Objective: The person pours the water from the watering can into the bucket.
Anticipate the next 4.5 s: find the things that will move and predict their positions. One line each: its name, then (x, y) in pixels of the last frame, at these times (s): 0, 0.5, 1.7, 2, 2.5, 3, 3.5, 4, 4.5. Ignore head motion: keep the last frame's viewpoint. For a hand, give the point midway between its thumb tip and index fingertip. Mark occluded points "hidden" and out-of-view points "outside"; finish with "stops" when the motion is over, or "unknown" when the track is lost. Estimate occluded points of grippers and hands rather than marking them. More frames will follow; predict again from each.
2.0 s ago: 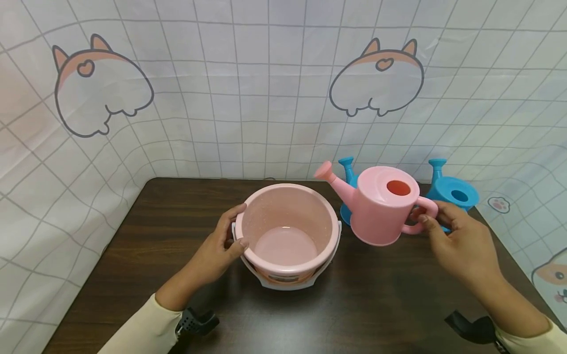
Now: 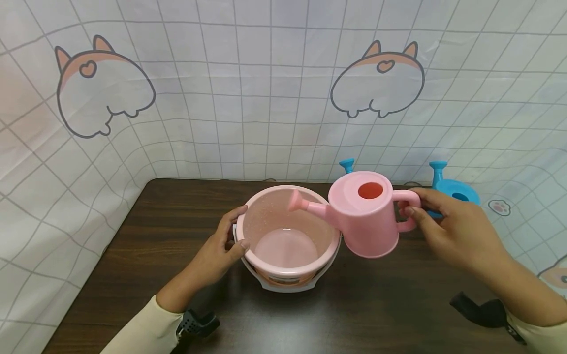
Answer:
pink watering can: (365, 213) (361, 212) (357, 211) stops
right hand: (400, 203) (393, 201) (386, 200) (383, 199) (380, 197) stops

